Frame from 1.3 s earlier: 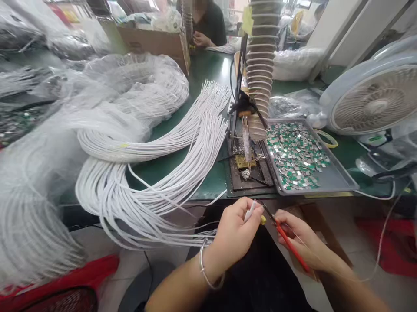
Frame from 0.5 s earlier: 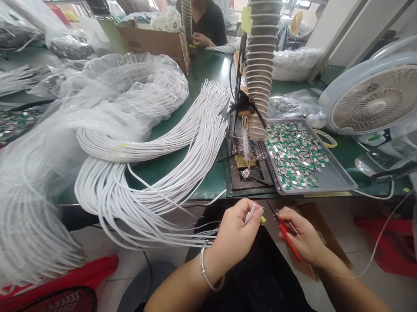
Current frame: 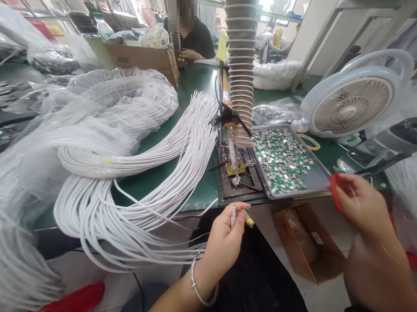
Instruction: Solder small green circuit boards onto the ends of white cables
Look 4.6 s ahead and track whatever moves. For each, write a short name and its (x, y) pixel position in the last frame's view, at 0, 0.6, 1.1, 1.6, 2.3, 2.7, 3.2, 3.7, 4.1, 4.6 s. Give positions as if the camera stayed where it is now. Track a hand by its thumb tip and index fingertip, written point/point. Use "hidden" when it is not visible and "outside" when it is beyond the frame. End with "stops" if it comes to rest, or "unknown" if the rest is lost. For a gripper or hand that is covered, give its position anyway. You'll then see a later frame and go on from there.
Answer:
red-handled cutters: (335, 191) (325, 164) stops
small bunch of white cables: (233, 218) (232, 212) (229, 207) (224, 202) (229, 204) (226, 201) (226, 197) (227, 193) (227, 189) (226, 189)
thin solder wire: (355, 222) (361, 179) (316, 257) (311, 246) (310, 247) (306, 244) (314, 248) (313, 243) (310, 241) (309, 241)
small green circuit board: hidden hidden (244, 203) (243, 197) (242, 196) (240, 192) (241, 188) (241, 184) (242, 181) (241, 180)
left hand: (245, 210)/(248, 209) (245, 206)/(245, 213) (241, 199)/(239, 209) (236, 193)/(236, 201) (240, 198)/(238, 204) (236, 194)/(236, 196) (236, 190)/(238, 191) (235, 186)/(237, 187) (238, 183)/(236, 186) (236, 182)/(236, 184)
right hand: (330, 184)/(332, 179) (347, 159)/(334, 157) (248, 208)/(246, 209) (247, 197)/(244, 199) (246, 195)/(244, 197) (253, 199)/(243, 191) (255, 201)/(247, 199) (253, 197)/(245, 193) (252, 193)/(244, 189) (251, 192)/(243, 187)

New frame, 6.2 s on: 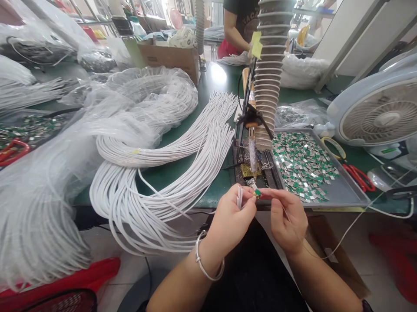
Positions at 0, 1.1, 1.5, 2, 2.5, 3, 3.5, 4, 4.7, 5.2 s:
small bunch of white cables: (240, 198) (238, 187) (238, 187) (239, 206) (239, 215) (241, 203) (244, 199) (243, 199) (240, 199) (241, 195)
thin solder wire: (329, 256) (329, 244) (329, 243) (336, 255) (378, 265) (360, 266) (340, 270) (334, 267) (329, 264) (334, 257)
small green circuit board: (257, 192) (255, 181) (255, 180) (254, 198) (255, 207) (255, 207) hidden hidden hidden hidden
small green circuit board: hidden hidden hidden hidden hidden (294, 175) (264, 195) (258, 193) (256, 191) (257, 188)
left hand: (255, 198)/(252, 204) (252, 185)/(251, 190) (252, 185)/(251, 189) (250, 201)/(251, 210) (248, 208)/(252, 219) (251, 199)/(255, 208) (254, 194)/(250, 203) (256, 195)/(252, 203) (251, 194)/(251, 196) (254, 190)/(249, 195)
right hand: (272, 202)/(270, 190) (266, 194)/(259, 190) (266, 193)/(258, 188) (271, 207)/(260, 200) (293, 180)/(289, 177) (296, 178)/(290, 179) (271, 195)/(268, 194) (264, 195)/(262, 195) (272, 202)/(263, 188) (270, 203)/(263, 197)

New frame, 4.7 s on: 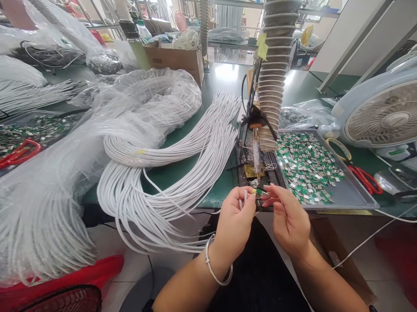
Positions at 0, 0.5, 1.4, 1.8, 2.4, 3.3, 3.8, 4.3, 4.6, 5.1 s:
small bunch of white cables: (244, 199) (244, 195) (245, 190) (245, 189) (244, 192) (243, 199) (242, 191) (242, 188) (242, 188) (242, 198)
thin solder wire: (336, 267) (340, 260) (336, 259) (334, 258) (337, 259) (334, 262) (337, 255) (336, 254) (336, 254) (337, 259)
small green circuit board: (259, 192) (260, 188) (262, 184) (262, 183) (262, 187) (258, 192) (257, 184) (258, 181) (258, 181) (257, 189)
left hand: (254, 195)/(254, 197) (258, 191)/(252, 196) (260, 185)/(254, 188) (259, 184)/(255, 187) (260, 188)/(253, 194) (258, 197)/(255, 204) (256, 189)/(253, 198) (256, 186)/(252, 193) (257, 186)/(253, 194) (255, 194)/(253, 202)
right hand: (276, 203)/(267, 189) (273, 204)/(267, 198) (271, 198)/(263, 192) (270, 197)/(263, 191) (272, 201)/(264, 193) (273, 202)/(271, 187) (270, 197)/(263, 193) (269, 194)/(263, 189) (269, 194)/(262, 190) (269, 204)/(261, 197)

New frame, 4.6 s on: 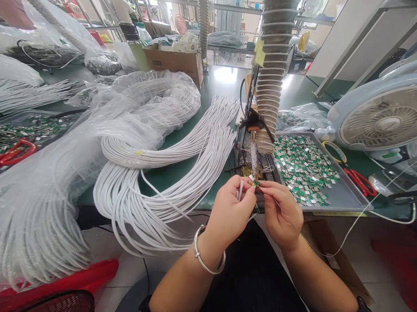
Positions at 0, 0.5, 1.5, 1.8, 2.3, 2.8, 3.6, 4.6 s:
small bunch of white cables: (240, 190) (240, 199) (243, 206) (244, 202) (247, 204) (243, 202) (242, 199) (244, 193)
thin solder wire: (331, 255) (333, 259) (373, 273) (374, 275) (365, 264) (335, 266) (324, 269) (332, 263)
small green circuit board: (255, 183) (255, 191) (256, 209) (256, 208) hidden hidden hidden hidden
small green circuit board: hidden hidden hidden (293, 180) (275, 197) (258, 199) (257, 195) (259, 189)
left hand: (255, 188)/(250, 196) (253, 196)/(251, 203) (248, 207)/(251, 211) (253, 204)/(250, 207) (257, 205)/(248, 210) (257, 201)/(250, 208) (252, 198)/(250, 203) (255, 192)/(253, 195)
right hand: (266, 196)/(259, 192) (267, 205)/(259, 199) (292, 188)/(287, 189) (298, 185)/(291, 181) (283, 198)/(280, 197) (263, 201)/(261, 201) (278, 211)/(274, 194) (268, 202)/(262, 195)

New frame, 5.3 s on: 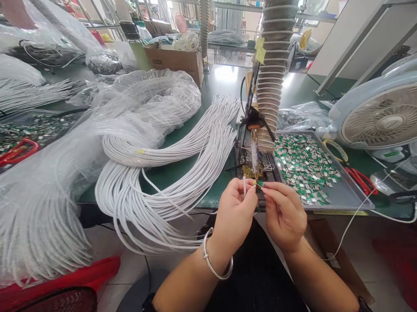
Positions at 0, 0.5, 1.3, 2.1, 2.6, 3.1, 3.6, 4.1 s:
small bunch of white cables: (245, 189) (245, 189) (240, 198) (240, 188) (240, 187) (239, 191) (238, 207) (241, 204)
thin solder wire: (331, 258) (331, 257) (329, 263) (331, 251) (332, 255) (332, 254) (346, 247) (381, 259)
small green circuit board: (260, 184) (260, 185) (257, 195) (256, 183) (256, 182) (256, 184) (256, 203) (257, 207)
left hand: (255, 187)/(254, 190) (256, 187)/(253, 191) (254, 199)/(256, 204) (254, 188)/(253, 193) (254, 187)/(253, 192) (254, 191)/(252, 196) (246, 203)/(253, 212) (250, 200)/(250, 208)
right hand: (268, 197)/(261, 190) (268, 199)/(260, 191) (267, 202)/(257, 197) (268, 197)/(261, 193) (268, 195)/(262, 191) (268, 199)/(261, 194) (287, 208)/(275, 199) (292, 182)/(288, 181)

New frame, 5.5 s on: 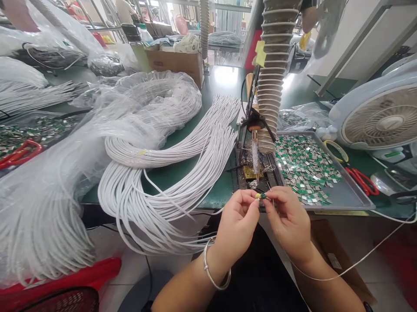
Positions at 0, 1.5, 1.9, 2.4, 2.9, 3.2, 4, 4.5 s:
small bunch of white cables: (251, 202) (249, 192) (250, 190) (250, 190) (247, 202) (249, 200) (246, 197) (246, 195)
thin solder wire: (332, 278) (334, 256) (332, 252) (335, 257) (334, 260) (328, 255) (335, 250) (334, 250)
small green circuit board: (263, 196) (260, 186) (261, 183) (260, 184) (261, 192) (261, 191) (257, 184) (257, 182)
left hand: (263, 200)/(257, 208) (255, 189)/(254, 195) (255, 188)/(254, 194) (256, 189)/(253, 196) (258, 196)/(255, 202) (257, 197)/(260, 200) (255, 192)/(255, 195) (256, 188)/(255, 192)
right hand: (268, 201)/(265, 199) (272, 200)/(264, 194) (270, 198)/(263, 191) (270, 199)/(263, 193) (269, 197)/(263, 193) (269, 197)/(261, 193) (269, 197)/(261, 193) (267, 194)/(261, 189)

